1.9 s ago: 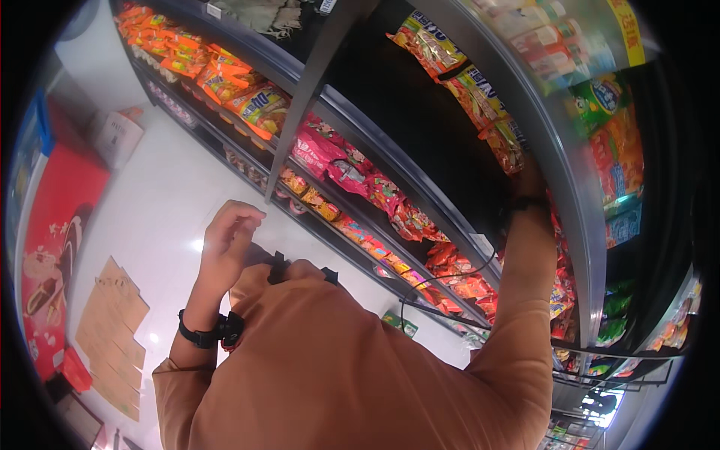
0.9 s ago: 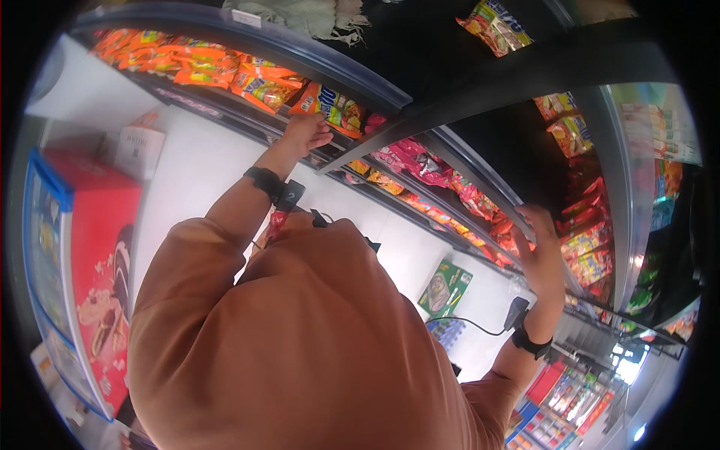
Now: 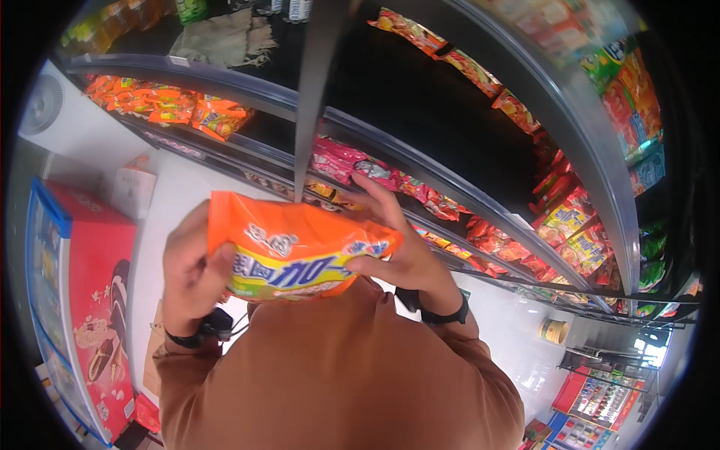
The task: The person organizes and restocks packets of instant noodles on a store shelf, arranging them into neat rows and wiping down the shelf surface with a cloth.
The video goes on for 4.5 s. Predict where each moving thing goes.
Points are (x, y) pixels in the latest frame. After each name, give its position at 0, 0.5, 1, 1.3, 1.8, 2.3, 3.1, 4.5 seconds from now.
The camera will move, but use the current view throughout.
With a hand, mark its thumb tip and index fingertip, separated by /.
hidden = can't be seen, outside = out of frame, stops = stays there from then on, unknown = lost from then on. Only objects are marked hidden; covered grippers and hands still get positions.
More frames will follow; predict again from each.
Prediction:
orange instant noodle packet: (298, 250) (513, 173) (528, 121) (525, 108) (511, 110) (511, 110) (511, 110) hidden
orange instant noodle packet: (219, 117) (219, 117) (219, 117) (219, 117) (219, 106) (232, 122) (205, 168) (507, 115)
left hand: (232, 241)/(242, 227) (349, 223)/(350, 223) (296, 213)/(300, 215) (259, 215)/(262, 214) (218, 120)/(212, 111) (253, 87)/(254, 84) (163, 198)/(167, 175) (307, 235)/(324, 229)
right hand: (356, 257)/(360, 186) (553, 185)/(557, 171) (558, 131)/(560, 128) (558, 128)/(557, 125) (530, 120)/(540, 108) (450, 245)/(454, 229) (310, 216)/(313, 183) (522, 128)/(527, 115)

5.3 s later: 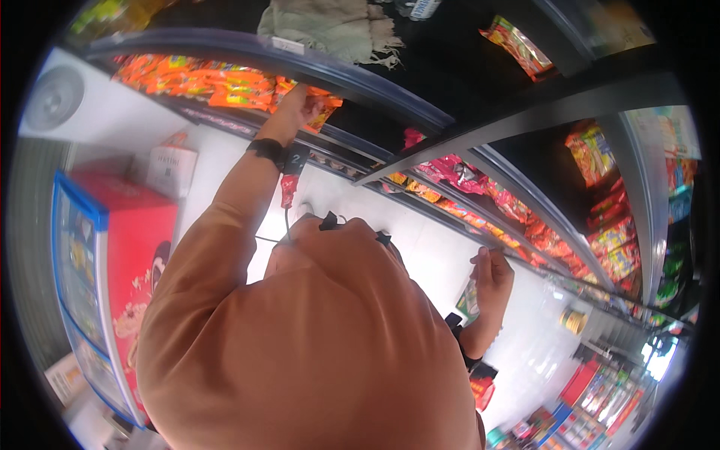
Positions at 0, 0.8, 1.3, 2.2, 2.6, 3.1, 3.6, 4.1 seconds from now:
orange instant noodle packet: (309, 105) (319, 179) (550, 254) (576, 153) (578, 159) (595, 172) stops
left hand: (307, 80)/(315, 88) (266, 173)/(288, 154) (466, 253)/(473, 232) (567, 158)/(562, 120) (558, 149)/(564, 129) (493, 251)/(504, 247) (303, 84)/(306, 91) (323, 92)/(323, 90)
right hand: (483, 249)/(475, 263) (443, 248)/(446, 244) (545, 249)/(554, 225) (583, 156)/(606, 159) (563, 181)/(567, 166) (545, 250)/(542, 243) (474, 254)/(471, 246) (442, 290)/(440, 282)

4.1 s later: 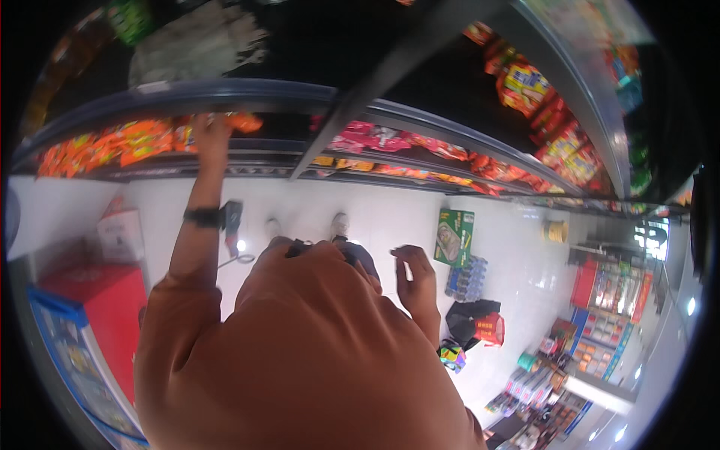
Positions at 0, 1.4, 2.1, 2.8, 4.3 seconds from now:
orange instant noodle packet: (225, 126) (503, 80) (530, 101) (530, 101) hidden
orange instant noodle packet: hidden (266, 136) (266, 136) (208, 129) (537, 114)
left hand: (218, 110)/(217, 108) (500, 69)/(487, 46) (497, 153)/(496, 139) (213, 129)/(213, 137) (494, 88)/(483, 68)
right hand: (402, 259)/(396, 252) (502, 226)/(507, 214) (479, 220)/(477, 213) (384, 219)/(380, 208) (537, 113)/(554, 107)

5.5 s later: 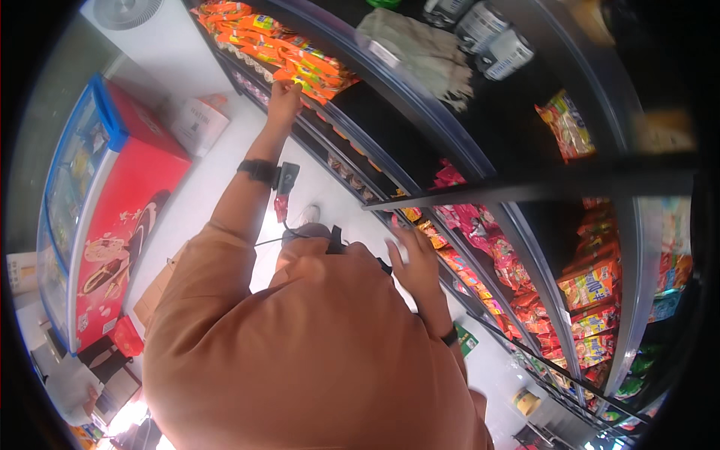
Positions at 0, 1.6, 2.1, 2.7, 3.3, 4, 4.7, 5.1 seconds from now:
orange instant noodle packet: (302, 77) (357, 180) (563, 223) (560, 170) (589, 195) (589, 195) hidden hidden
orange instant noodle packet: hidden (332, 85) (332, 85) (332, 85) (332, 85) (321, 76) (449, 266) (588, 308)
left hand: (304, 84)/(298, 82) (328, 168)/(353, 144) (564, 206)/(561, 193) (579, 153)/(581, 149) (476, 292)/(496, 286) (246, 142)/(250, 137) (313, 65)/(313, 69) (288, 80)/(290, 72)
right hand: (393, 239)/(398, 226) (391, 241)/(396, 235) (494, 350)/(497, 348) (490, 364)/(493, 362) (417, 246)/(420, 234) (356, 88)/(362, 81) (477, 319)/(480, 323) (569, 323)/(566, 332)

